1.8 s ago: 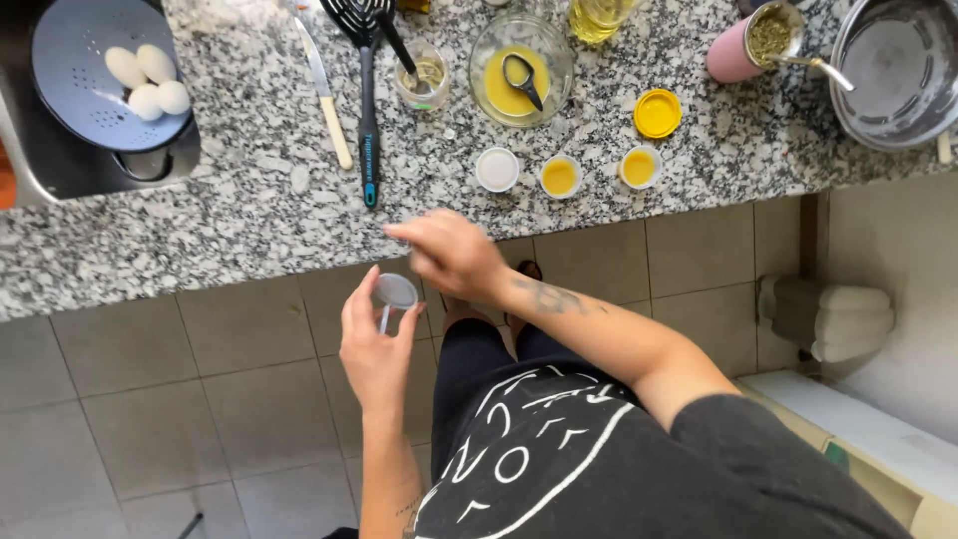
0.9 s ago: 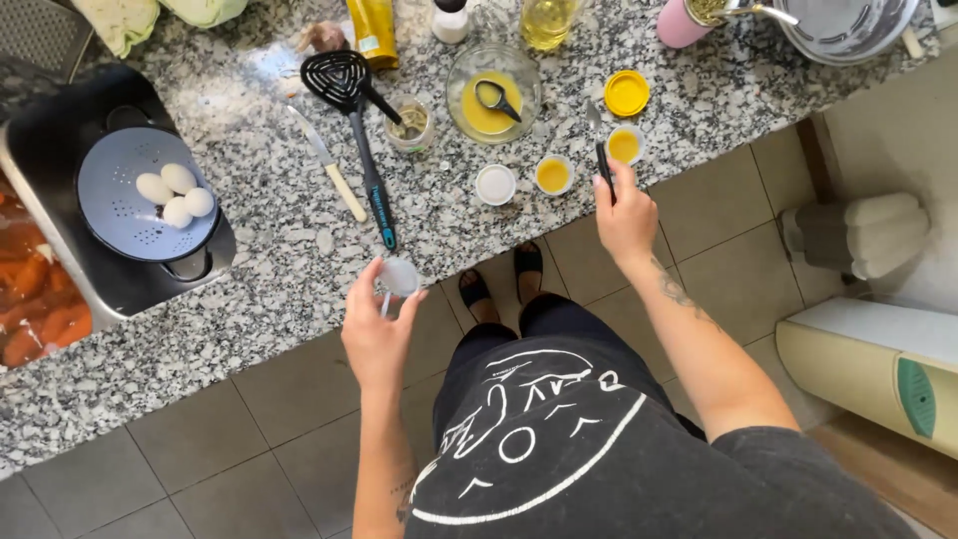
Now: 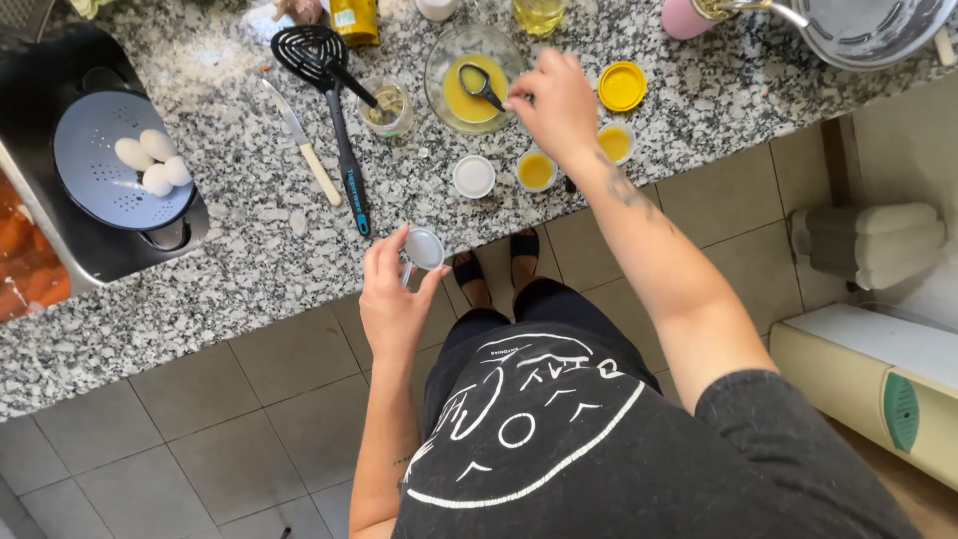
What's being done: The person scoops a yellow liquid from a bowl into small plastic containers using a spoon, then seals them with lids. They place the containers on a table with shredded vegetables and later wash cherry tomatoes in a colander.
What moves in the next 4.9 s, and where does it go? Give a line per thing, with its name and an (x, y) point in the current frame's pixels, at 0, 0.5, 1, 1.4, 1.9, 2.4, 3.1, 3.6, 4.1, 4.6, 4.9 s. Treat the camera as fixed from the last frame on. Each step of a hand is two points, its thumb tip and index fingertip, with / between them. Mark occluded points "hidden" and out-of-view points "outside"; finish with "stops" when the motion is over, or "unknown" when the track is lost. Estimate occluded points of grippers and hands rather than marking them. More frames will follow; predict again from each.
black measuring spoon: (479, 84) (478, 90) (502, 89) (550, 163) (545, 179) (530, 123) (485, 110) (493, 111) (552, 180) (549, 163) (497, 108)
small translucent plastic lid: (424, 249) (372, 284) (370, 276) (392, 265) (398, 268) (403, 264) (437, 248) (422, 261) (421, 273) (418, 280) (426, 277)
small translucent plastic lid: (407, 274) (360, 311) (357, 302) (374, 287) (380, 288) (384, 287) (421, 272) (405, 285) (400, 292) (398, 300) (409, 299)
left hand: (444, 267)/(406, 231) (394, 299)/(355, 272) (399, 296)/(352, 260) (415, 287)/(375, 246) (420, 292)/(384, 248) (424, 287)/(380, 243) (458, 268)/(422, 231) (444, 282)/(404, 243) (440, 298)/(403, 256) (438, 302)/(400, 261) (447, 303)/(409, 261)
right hand: (502, 101)/(515, 98) (487, 84)/(496, 88) (526, 100)/(529, 99) (577, 168)/(579, 168) (560, 192)/(567, 189) (552, 137)/(553, 140) (500, 101)/(503, 103) (519, 110)/(520, 111) (575, 178)/(577, 176) (576, 176)/(576, 174) (517, 102)/(524, 100)

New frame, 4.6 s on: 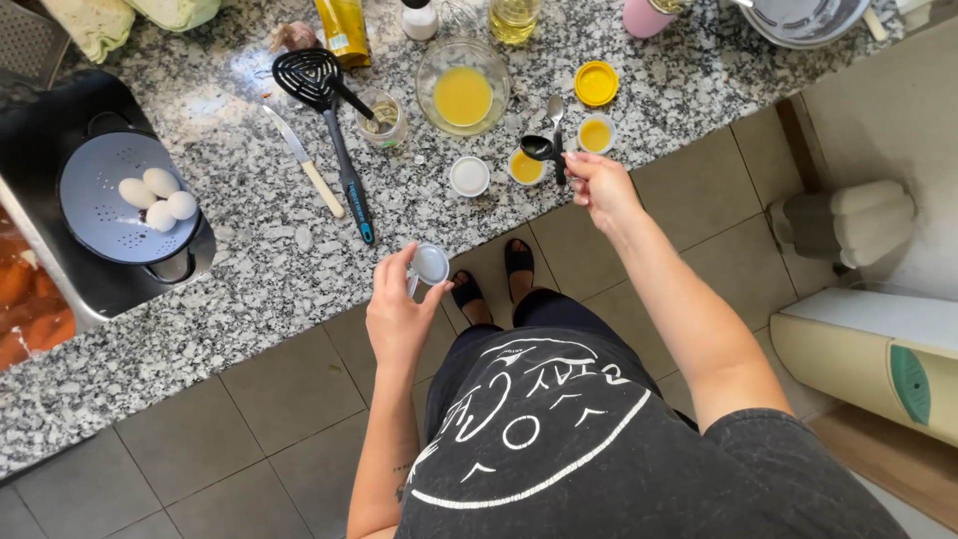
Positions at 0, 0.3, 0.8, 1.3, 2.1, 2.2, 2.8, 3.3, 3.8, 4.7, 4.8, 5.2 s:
black measuring spoon: (540, 148) (487, 103) stops
small translucent plastic lid: (430, 264) (437, 261) (516, 191) (574, 171) (530, 165) stops
small translucent plastic lid: (412, 284) (422, 283) hidden hidden hidden hidden hidden hidden hidden (503, 215) (497, 219) (473, 238)
left hand: (450, 283)/(411, 246) (459, 285)/(420, 245) (524, 219)/(505, 165) (548, 198)/(528, 159) (516, 170)/(508, 156) (517, 170)/(511, 155) (517, 146)/(508, 149) (519, 146)/(512, 152) (513, 160)/(508, 150) (497, 172)/(513, 182) (509, 187)/(505, 188) (465, 202)/(478, 208)
right hand: (567, 157)/(566, 157) (505, 95)/(511, 93) (532, 165)/(541, 166) (593, 165)/(599, 162) (546, 161)/(557, 161) (545, 161)/(553, 158) (545, 146)/(544, 146) (541, 140)/(539, 143) (539, 143)/(539, 142) (499, 217)/(502, 199) (504, 212)/(506, 200) (517, 103)/(520, 99)

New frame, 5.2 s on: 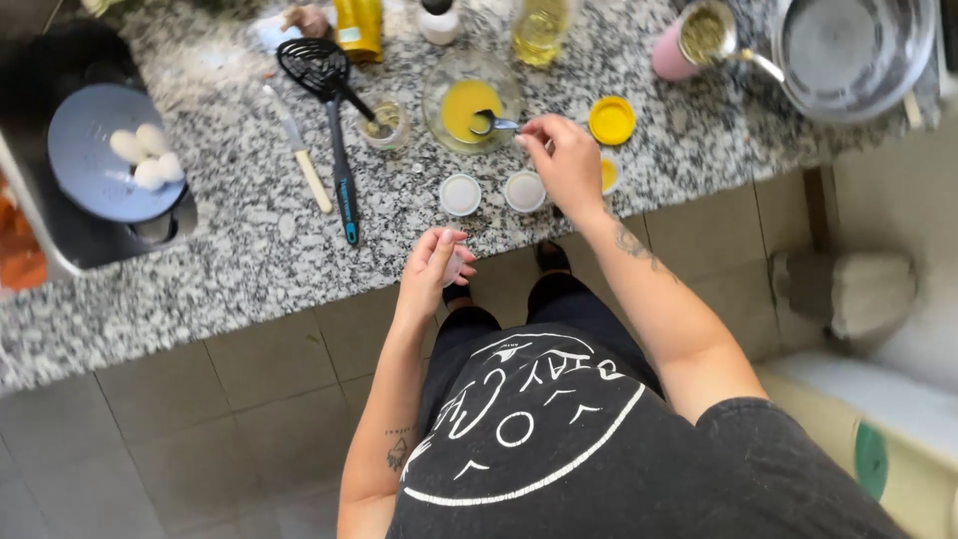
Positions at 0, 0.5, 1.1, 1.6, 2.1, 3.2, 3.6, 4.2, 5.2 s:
black measuring spoon: (489, 123) (491, 126) (557, 126) (619, 169) (601, 155) (459, 118) stops
small translucent plastic lid: (451, 268) (517, 324) (561, 326) (587, 316) (562, 317) (648, 213) (619, 175) stops
left hand: (448, 231)/(462, 237) (497, 297)/(512, 291) (542, 302)/(555, 297) (572, 291)/(583, 286) (546, 309)/(546, 303) (615, 209)/(625, 211) (607, 190)/(597, 187) (608, 180)/(598, 183) (595, 165)/(592, 166)
right hand: (520, 137)/(524, 133) (512, 117)/(514, 121) (597, 115)/(592, 118) (649, 169)/(645, 168) (644, 154)/(639, 154) (665, 198)/(664, 190) (629, 167)/(637, 165) (628, 164)/(632, 159) (621, 151)/(621, 151)

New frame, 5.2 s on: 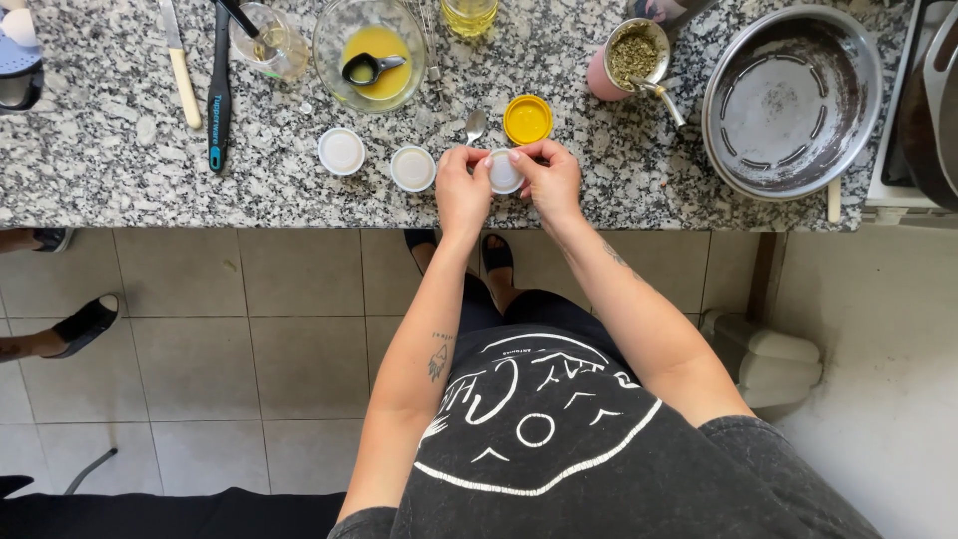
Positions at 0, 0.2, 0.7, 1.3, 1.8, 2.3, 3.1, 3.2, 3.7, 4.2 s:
small translucent plastic lid: (504, 171) (505, 170) (559, 240) (571, 252) (551, 219) (499, 185) (345, 218) (304, 248) outside outside
small plastic cup of yellow dressing: (504, 174) (505, 173) (558, 241) (567, 252) (549, 219) (501, 186) (350, 214) (308, 244) outside outside
small plastic cup of yellow dressing: (341, 151) (341, 151) (341, 151) (341, 151) (341, 151) (341, 151) (225, 332) (197, 416) outside outside
left hand: (483, 158)/(483, 159) (485, 158)/(485, 158) (523, 232)/(532, 195) (533, 252)/(522, 218) (525, 237)/(500, 199) (361, 205)/(316, 175) (245, 346)/(175, 345) (213, 428)/(156, 443) outside outside
right hand: (511, 151)/(514, 152) (514, 151)/(516, 153) (563, 298)/(582, 205) (575, 315)/(604, 217) (546, 271)/(566, 174) (490, 213)/(512, 166) (359, 231)/(311, 201) (317, 259)/(272, 235) outside outside

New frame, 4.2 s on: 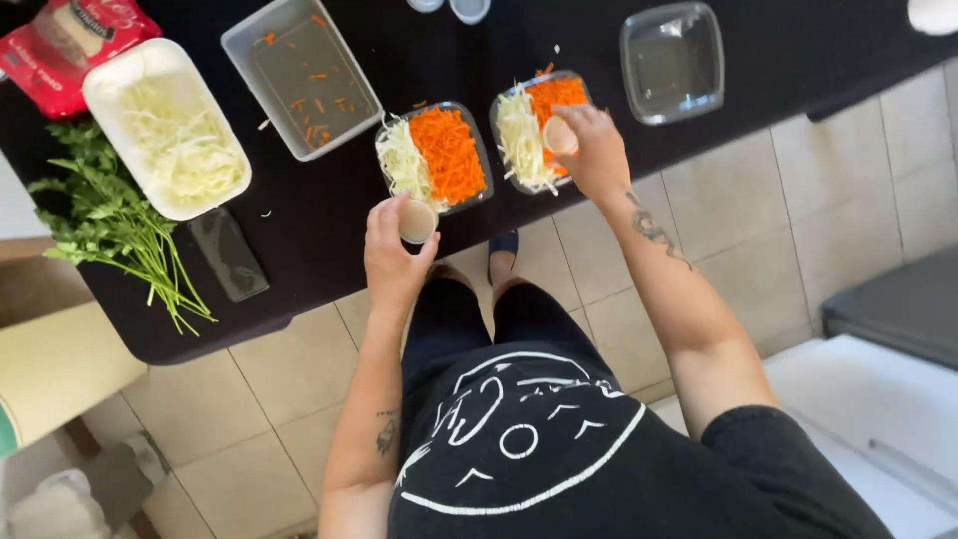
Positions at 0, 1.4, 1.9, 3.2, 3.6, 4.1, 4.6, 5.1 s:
small translucent plastic lid: (560, 135) (553, 125) (547, 120) (538, 118) (535, 123) (553, 122) (555, 116) (559, 108)
small plastic cup of yellow dressing: (560, 136) (553, 126) (547, 121) (539, 119) (536, 124) (553, 123) (554, 118) (559, 110)
small plastic cup of yellow dressing: (415, 220) (432, 170) (427, 175) (440, 176) (429, 167) stops
left hand: (435, 239)/(405, 193) (434, 197)/(399, 132) (391, 206)/(376, 196) (429, 187)/(430, 169) (424, 187)/(411, 160) (540, 148)/(549, 101) stops
right hand: (559, 161)/(553, 108) (560, 148)/(544, 99) (435, 189)/(400, 152) (547, 148)/(536, 100) (549, 150)/(539, 102) (562, 118)/(569, 115) (563, 107)/(566, 104) (567, 126)/(571, 114)

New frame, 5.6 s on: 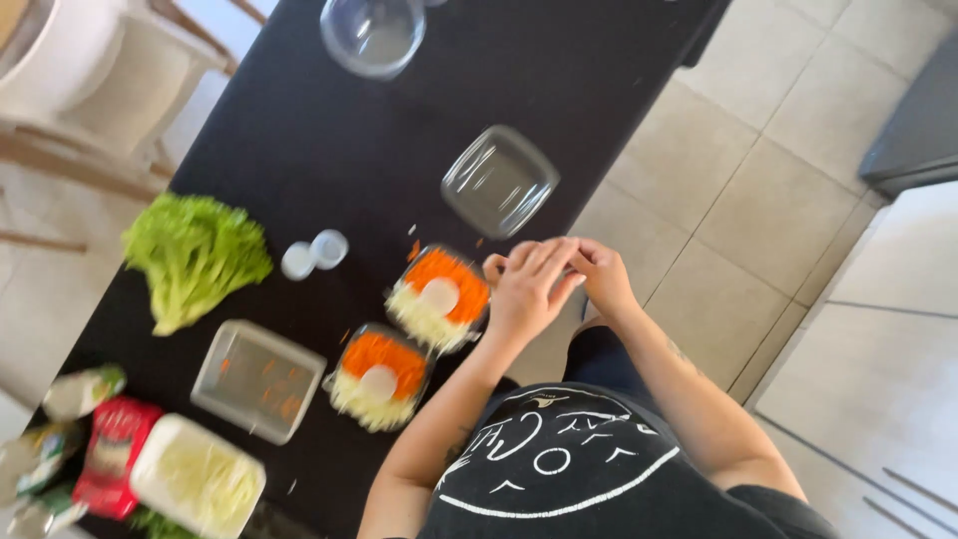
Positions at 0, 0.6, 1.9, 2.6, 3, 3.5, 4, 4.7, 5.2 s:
left hand: (579, 277)/(575, 243) outside outside outside outside outside outside outside outside
right hand: (566, 247)/(555, 245) (866, 139)/(846, 150) outside outside outside outside outside outside outside

